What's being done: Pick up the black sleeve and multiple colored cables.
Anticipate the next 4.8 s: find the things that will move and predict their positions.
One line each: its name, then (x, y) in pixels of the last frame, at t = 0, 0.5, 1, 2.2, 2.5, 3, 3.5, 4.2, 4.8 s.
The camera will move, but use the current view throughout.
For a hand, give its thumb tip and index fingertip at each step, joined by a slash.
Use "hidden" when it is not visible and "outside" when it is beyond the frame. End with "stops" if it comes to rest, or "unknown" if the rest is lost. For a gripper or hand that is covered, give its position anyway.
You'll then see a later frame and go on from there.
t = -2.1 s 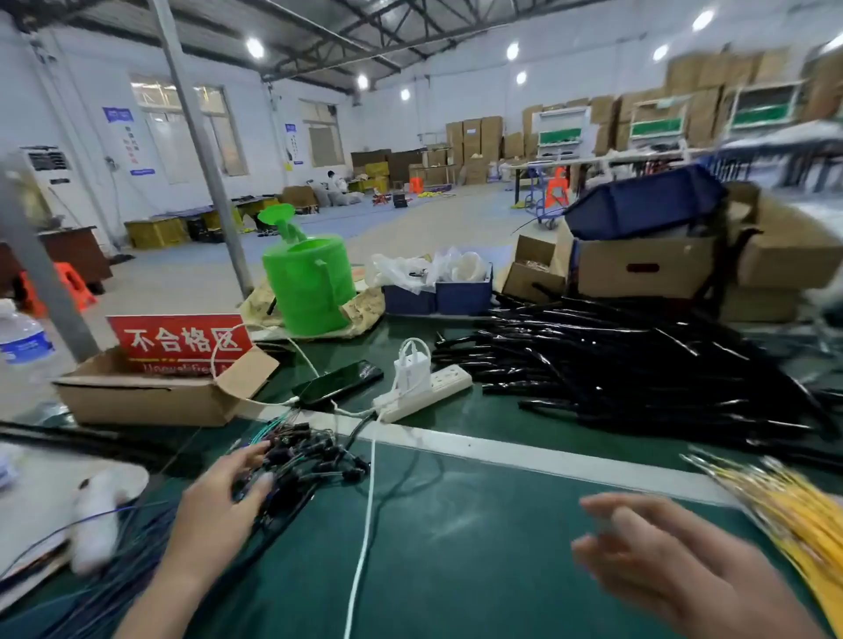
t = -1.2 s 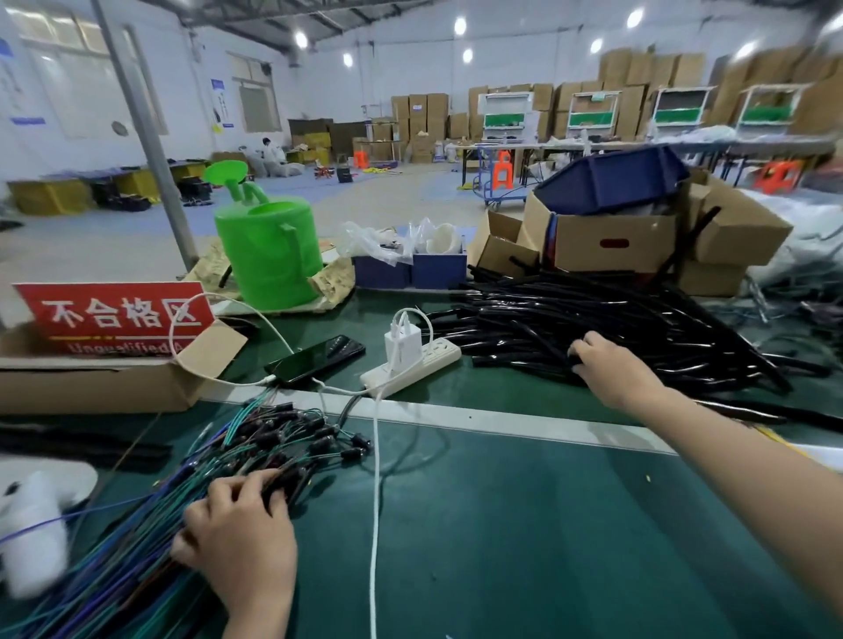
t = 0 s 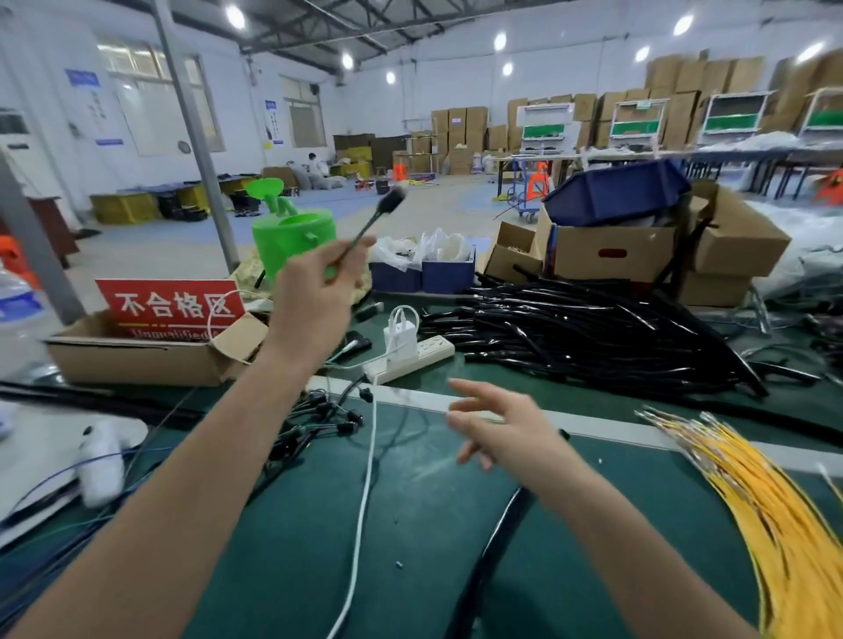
black plastic sleeve: (498, 540) (498, 540) (498, 540) (498, 540) (553, 464) (420, 477) (433, 489) (407, 479) (407, 479)
blue, green and brown cable set: (345, 254) (430, 411) (468, 454) (626, 418) (636, 435) (641, 431) (678, 461) (636, 465) (638, 483)
left hand: (366, 246)/(376, 234) (499, 292)/(513, 291) (536, 399)/(489, 352) (539, 441)/(547, 471) (557, 466)/(545, 434) (564, 481)/(552, 478) (561, 506)/(555, 495) (587, 522)/(574, 516) (584, 518)/(594, 493)
right hand: (443, 414)/(442, 384) (429, 451)/(390, 403) (480, 462)/(446, 435) (573, 439)/(573, 444) (588, 494)/(593, 489) (580, 475)/(604, 461) (621, 477)/(637, 477) (598, 499)/(605, 503) (771, 533)/(764, 509)

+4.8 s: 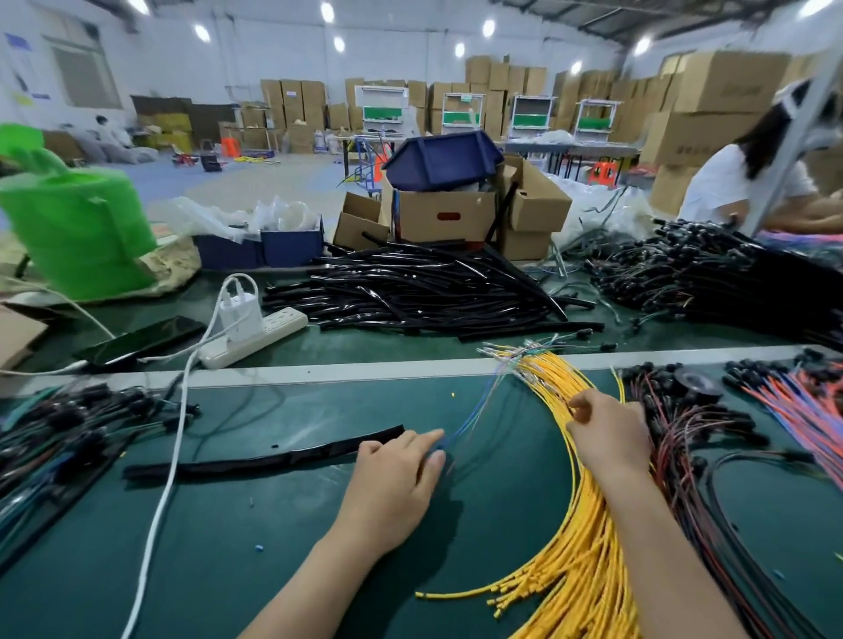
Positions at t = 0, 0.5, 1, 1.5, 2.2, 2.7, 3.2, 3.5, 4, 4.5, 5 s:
blue, green and brown cable set: (482, 402) (481, 403) (490, 401) (480, 392) (466, 386) (472, 382) (478, 388) (479, 389) (499, 385) (526, 398) (541, 405)
yellow wire: hidden hidden hidden hidden (573, 384) (608, 302) (512, 405) (521, 386) (523, 405) (533, 409) (551, 415)
left hand: (442, 444)/(449, 422) (399, 473)/(407, 474) (440, 459)/(428, 469) (421, 444)/(413, 459) (405, 441)/(421, 458) (408, 431)/(431, 440) (428, 441)/(452, 446) (433, 452)/(450, 441) (431, 445)/(447, 435) (425, 445)/(436, 434) (432, 456)/(446, 446)
right hand: (576, 417)/(570, 401) (560, 415)/(567, 419) (564, 410)/(575, 414) (562, 407)/(567, 396) (586, 375)/(584, 366) (734, 247)/(716, 244) (589, 347)/(584, 338) (579, 371)/(593, 335) (427, 428)/(424, 383) (457, 437)/(445, 419) (467, 445)/(461, 437)

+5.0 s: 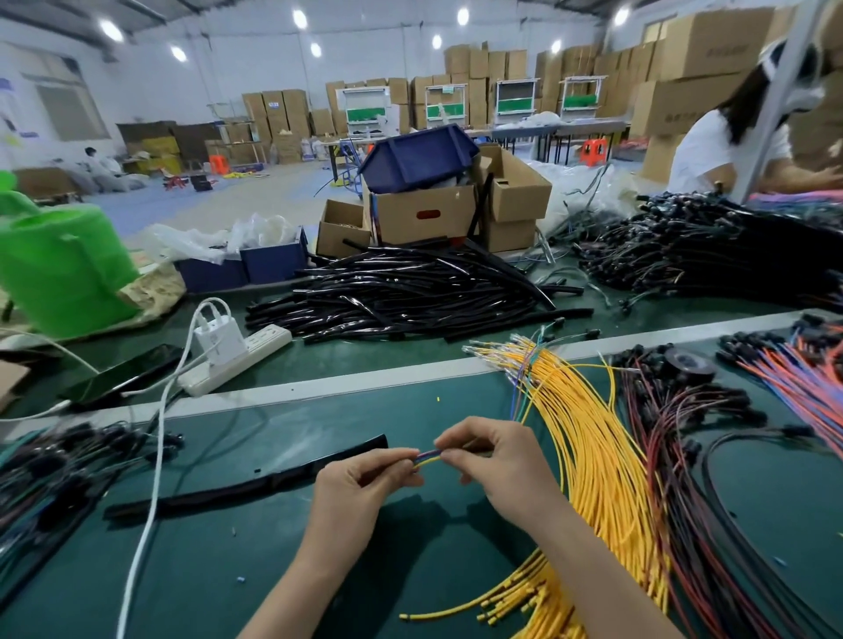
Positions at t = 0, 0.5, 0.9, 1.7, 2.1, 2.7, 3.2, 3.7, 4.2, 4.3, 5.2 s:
blue, green and brown cable set: (514, 406) (514, 407) (510, 401) (477, 426) (473, 427) (477, 430) (474, 426) (474, 414) (473, 426) stops
yellow wire: (524, 415) (519, 415) (512, 409) (481, 427) (478, 432) (479, 436) (478, 430) (477, 420) (477, 430) (479, 431) (472, 437)
red and black cable: hidden hidden hidden (684, 466) (683, 391) (672, 415) (690, 326) (617, 268) (484, 186) (471, 235) (515, 394)
left hand: (409, 468)/(420, 458) (417, 468)/(436, 461) (407, 467)/(415, 490) (407, 470)/(417, 493) (410, 473)/(418, 494) (413, 478)/(422, 499) (411, 474)/(419, 497) (412, 467)/(421, 488) (413, 471)/(424, 489) (415, 473)/(426, 489) (404, 459)/(407, 468)
right hand: (442, 454)/(434, 447) (436, 458)/(429, 455) (437, 440)/(429, 439) (682, 420)/(686, 424) (683, 355)/(687, 361) (675, 391)/(671, 388) (675, 256)/(665, 247) (644, 196)/(607, 231) (574, 108)/(571, 121) (533, 166)/(545, 181) (554, 365)/(535, 378)

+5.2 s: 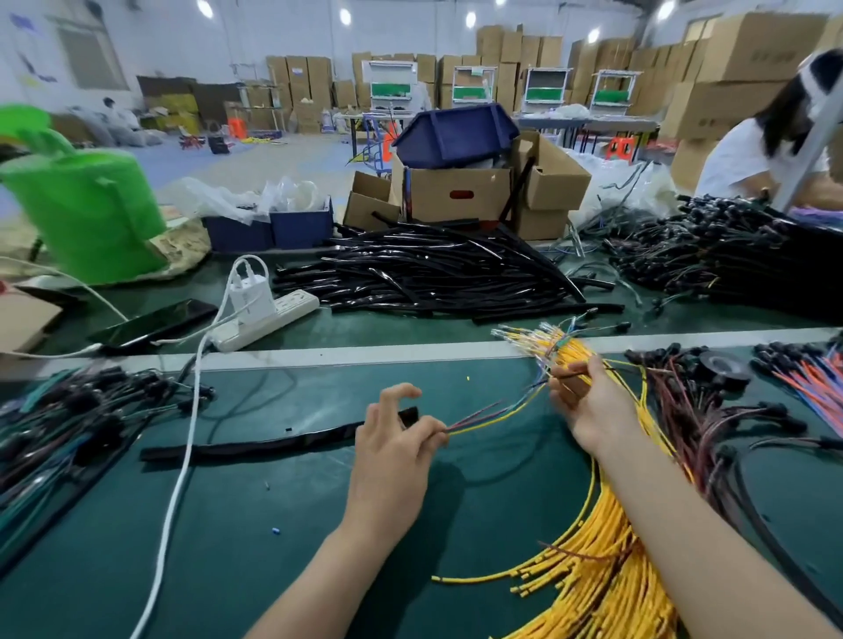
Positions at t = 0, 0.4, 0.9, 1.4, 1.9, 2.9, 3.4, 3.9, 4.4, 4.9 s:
blue, green and brown cable set: (514, 404) (520, 402) (527, 394) (490, 414) (548, 381) (549, 381) (550, 383) (548, 382) (551, 381) (558, 382)
yellow wire: (511, 414) (518, 415) (520, 403) (487, 423) (552, 387) (556, 394) (555, 394) (556, 394) (558, 396) (565, 396)
red and black cable: (556, 377) (553, 383) (554, 365) (559, 368) (562, 383) (564, 384) (566, 385) (566, 382) (572, 378) (575, 376)
left hand: (441, 429)/(442, 438) (451, 435)/(460, 439) (445, 431)/(458, 405) (441, 432)/(461, 416) (404, 404)/(416, 400) (424, 426)/(426, 417) (429, 421)/(441, 416) (421, 415)/(429, 409) (429, 421)/(430, 416) (441, 421)/(446, 420)
right hand: (593, 352)/(574, 364) (592, 355)/(580, 367) (594, 346)/(585, 351) (488, 372)/(486, 379) (454, 415)/(447, 404) (458, 421)/(447, 423) (456, 426)/(447, 431) (454, 422)/(451, 419) (454, 425)/(450, 423) (469, 421)/(467, 422)

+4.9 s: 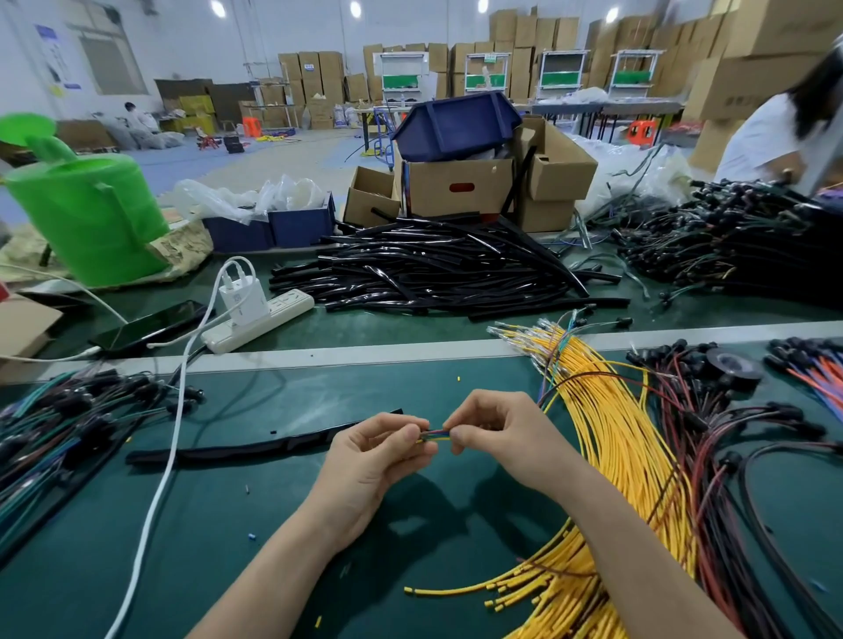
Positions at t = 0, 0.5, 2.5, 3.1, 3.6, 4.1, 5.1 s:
blue, green and brown cable set: (543, 390) (541, 390) (525, 414) (537, 394) (549, 386) (554, 393) (553, 393)
yellow wire: (549, 404) (546, 403) (506, 441) (524, 416) (527, 415) (561, 395) (559, 398)
red and black cable: (561, 383) (558, 376) (551, 381) (557, 375) (570, 367) (575, 377) (575, 383)
orange and blue cable: hidden hidden (508, 264) (528, 419) (549, 401) (565, 397) (560, 403)
left hand: (417, 431)/(424, 430) (426, 453)/(441, 436) (439, 450)/(440, 463) (440, 442)/(443, 440) (446, 424)/(449, 432) (446, 427)/(452, 435) (437, 443)/(441, 426)
right hand: (450, 430)/(447, 431) (448, 443)/(443, 440) (649, 235)/(641, 234) (597, 372)/(577, 366) (588, 379)/(615, 359) (437, 445)/(419, 407) (461, 433)/(446, 429)

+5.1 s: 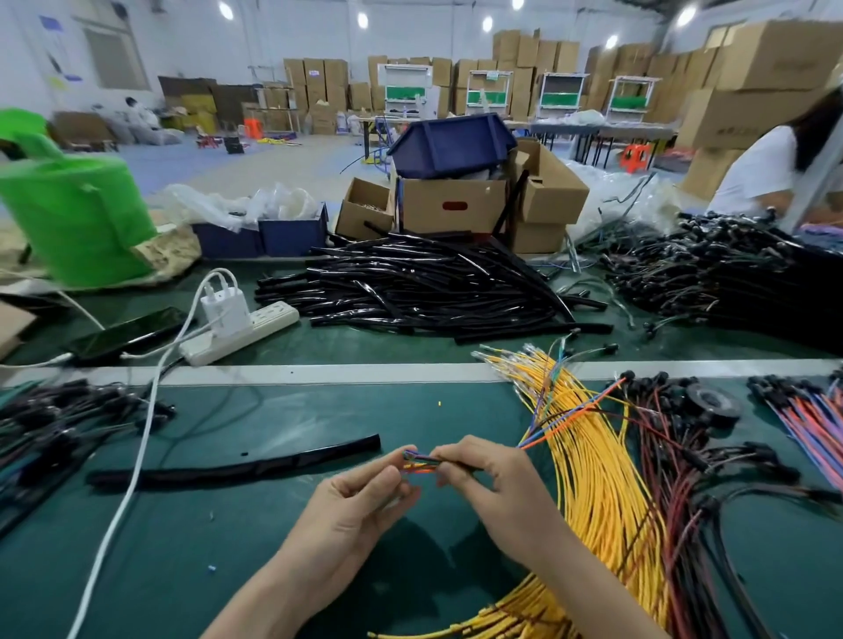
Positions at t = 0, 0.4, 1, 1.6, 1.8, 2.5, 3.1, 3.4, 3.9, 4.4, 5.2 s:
black plastic sleeve: (237, 472) (237, 472) (237, 472) (237, 472) (237, 472) (237, 470) (289, 475) (285, 475) (281, 485) (268, 514) (284, 514)
blue, green and brown cable set: (531, 428) (530, 431) (538, 428) (536, 439) (541, 427) (547, 438) (555, 433) (549, 436) (549, 435) (542, 435) (540, 435)
yellow wire: (537, 433) (535, 435) (543, 433) (542, 444) (547, 435) (552, 443) (562, 442) (554, 442) (553, 442) (547, 442) (546, 443)
red and black cable: (553, 419) (553, 420) (559, 421) (557, 429) (560, 420) (570, 428) (581, 430) (573, 427) (567, 428) (560, 433) (561, 437)
orange and blue cable: (537, 439) (532, 442) (530, 442) (536, 457) (544, 448) (544, 454) (558, 449) (548, 452) (543, 458) (537, 458) (534, 458)
left hand: (410, 477)/(416, 457) (398, 480)/(408, 472) (399, 478)/(407, 464) (413, 489)/(421, 484) (422, 490)/(429, 473) (368, 436)/(365, 422) (409, 479)/(425, 447) (407, 482)/(418, 468) (410, 494)/(425, 460) (414, 488)/(424, 449) (430, 494)/(435, 471)
right hand: (437, 465)/(422, 460) (429, 476)/(412, 465) (417, 488)/(409, 462) (420, 488)/(417, 484) (431, 476)/(428, 477) (433, 472)/(445, 478) (447, 466)/(433, 455) (439, 477)/(425, 474) (438, 477)/(422, 472) (434, 480)/(416, 474) (440, 481)/(432, 479)

